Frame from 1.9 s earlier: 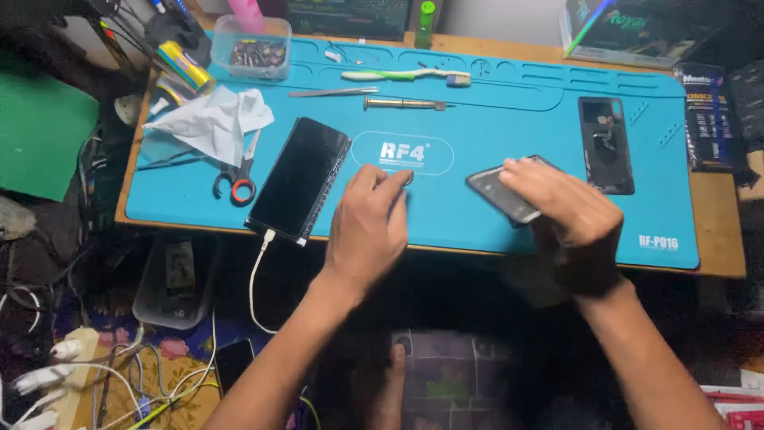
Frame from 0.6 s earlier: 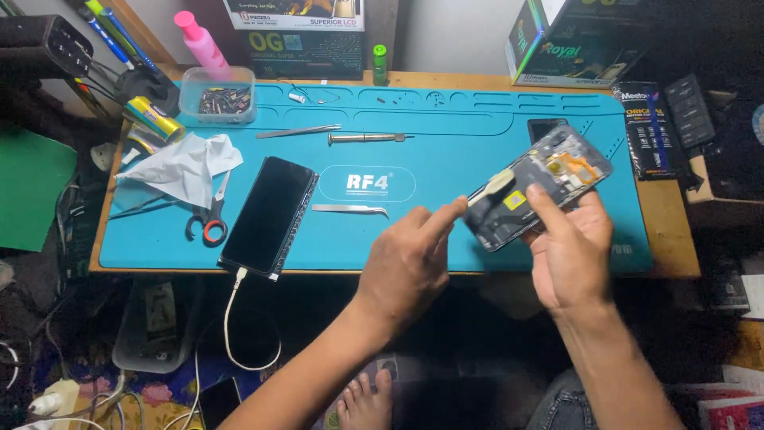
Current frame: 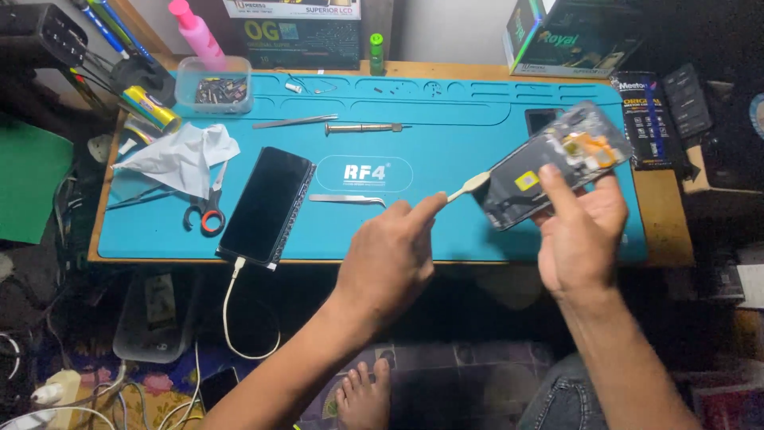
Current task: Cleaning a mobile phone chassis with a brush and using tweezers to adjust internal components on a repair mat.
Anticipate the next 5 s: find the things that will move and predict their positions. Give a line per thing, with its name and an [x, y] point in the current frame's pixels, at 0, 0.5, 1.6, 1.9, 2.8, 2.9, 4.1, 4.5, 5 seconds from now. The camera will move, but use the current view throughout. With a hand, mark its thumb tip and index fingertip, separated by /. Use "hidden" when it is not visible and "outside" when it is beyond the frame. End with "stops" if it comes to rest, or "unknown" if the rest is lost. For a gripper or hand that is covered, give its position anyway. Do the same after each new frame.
opened phone chassis with exposed battery: [550, 167] [551, 173] [507, 205] [488, 206] [449, 207] [448, 208] [441, 214] stops
green and white toothbrush: [437, 205] [444, 202] [334, 104] stops
curved metal tweezers: [349, 198] [349, 198] [349, 198] [360, 198] [388, 198] [390, 196] [390, 193] [395, 191] [400, 192]
left hand: [422, 225]/[443, 200] [429, 223]/[450, 195] [359, 131]/[358, 108] [365, 188]/[370, 192] [404, 194]/[410, 193] [403, 194]/[411, 193] [401, 190]/[411, 197] [401, 197]/[408, 204] [407, 197]/[406, 206]
right hand: [543, 169]/[569, 146] [547, 174]/[576, 148] [504, 195]/[512, 166] [479, 198]/[482, 166] [434, 189]/[431, 184] [436, 189]/[432, 185] [436, 193]/[431, 195] [436, 194]/[428, 194] [434, 200]/[422, 204]

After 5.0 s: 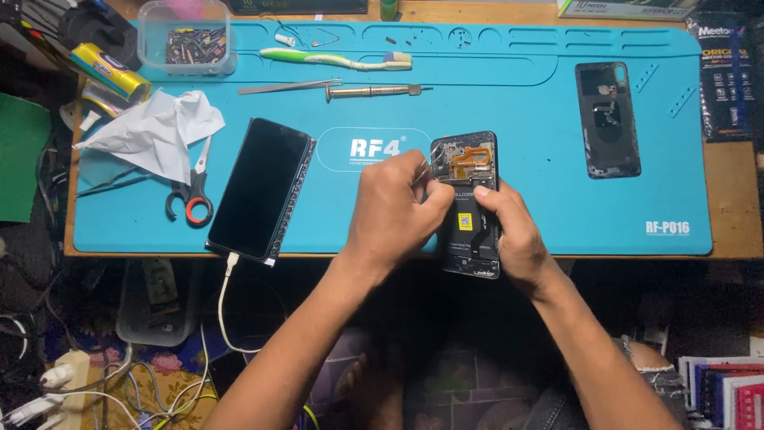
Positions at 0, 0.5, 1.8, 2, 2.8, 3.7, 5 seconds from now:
opened phone chassis with exposed battery: [467, 205] [474, 201] [480, 204] [481, 207] [469, 214] [467, 217] [472, 220]
curved metal tweezers: [421, 177] [381, 187] [381, 191] [375, 185] [400, 197] [398, 192] [399, 204]
left hand: [429, 182]/[428, 193] [391, 188]/[392, 212] [403, 174]/[404, 205] [407, 173]/[404, 176] [423, 182]/[434, 161] [422, 175]/[436, 171] [429, 192]/[438, 175]
right hand: [463, 189]/[447, 191] [478, 176]/[463, 178] [482, 180]/[472, 177] [465, 199]/[463, 179] [438, 219]/[439, 181] [438, 220]/[440, 193] [449, 220]/[451, 189]

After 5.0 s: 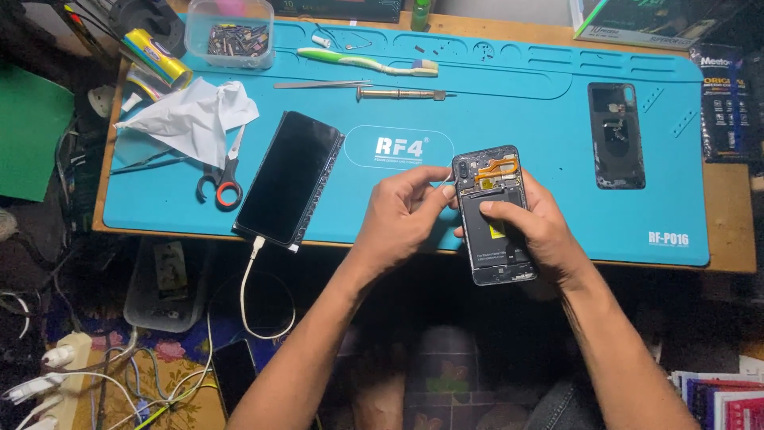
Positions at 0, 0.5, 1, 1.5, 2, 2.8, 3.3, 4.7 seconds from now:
opened phone chassis with exposed battery: [495, 215] [495, 213] [496, 212] [494, 212] [492, 213] [489, 213] [490, 213] [464, 210]
curved metal tweezers: [424, 198] [432, 200] [432, 198] [433, 198] [435, 200] [430, 199] [429, 196] [402, 176]
left hand: [453, 189]/[461, 174] [452, 199]/[462, 181] [461, 194]/[475, 173] [458, 196]/[469, 179] [457, 195]/[466, 179] [452, 190]/[466, 179] [461, 189]/[471, 188] [439, 183]/[427, 184]
right hand: [474, 213]/[476, 185] [475, 211]/[477, 181] [477, 212]/[478, 182] [472, 210]/[477, 182] [467, 212]/[473, 181] [465, 212]/[470, 183] [465, 210]/[469, 185] [381, 358]/[387, 334]

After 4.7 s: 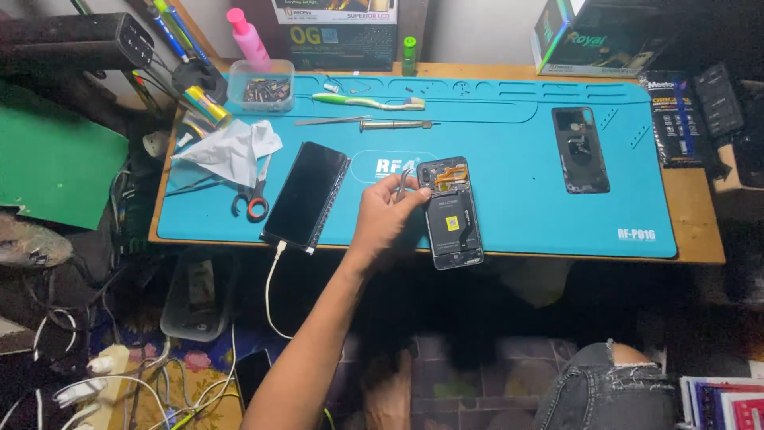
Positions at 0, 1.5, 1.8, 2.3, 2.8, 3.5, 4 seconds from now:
opened phone chassis with exposed battery: [450, 213] [457, 195] [457, 191] [455, 194] stops
left hand: [428, 191]/[419, 193] [400, 171]/[415, 173] [413, 180]/[417, 164] [415, 182]/[423, 166] [416, 181]/[423, 165] [414, 182]/[422, 171] [415, 186]/[423, 172]
right hand: [391, 368]/[397, 346] [440, 189]/[447, 135] [439, 185]/[446, 130] [441, 188]/[447, 134] [440, 190]/[445, 136] [436, 191]/[444, 132] [436, 191]/[444, 130]

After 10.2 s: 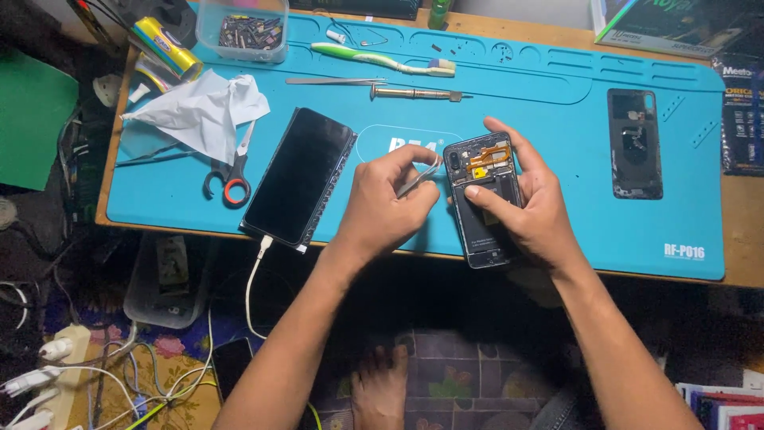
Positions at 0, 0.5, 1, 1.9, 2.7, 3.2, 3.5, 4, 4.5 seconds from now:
opened phone chassis with exposed battery: [483, 199] [486, 196] [486, 197] [490, 197] [492, 196] [488, 198] [487, 198] [523, 155] [543, 161]
curved metal tweezers: [413, 183] [426, 188] [430, 177] [390, 182] [420, 164] [425, 164] [425, 162] [402, 170] [405, 185]
left hand: [424, 184]/[441, 161] [441, 180]/[445, 183] [449, 169]/[444, 186] [410, 174]/[417, 174] [420, 162]/[441, 146] [449, 162]/[448, 177] [438, 166]/[444, 178] [442, 154]/[442, 154] [418, 177]/[435, 173]
right hand: [466, 189]/[483, 115] [472, 185]/[493, 113] [468, 185]/[491, 113] [469, 185]/[494, 111] [471, 185]/[488, 115] [472, 187]/[491, 114] [471, 187]/[489, 115] [645, 165]/[529, 132] [515, 147]/[528, 114]

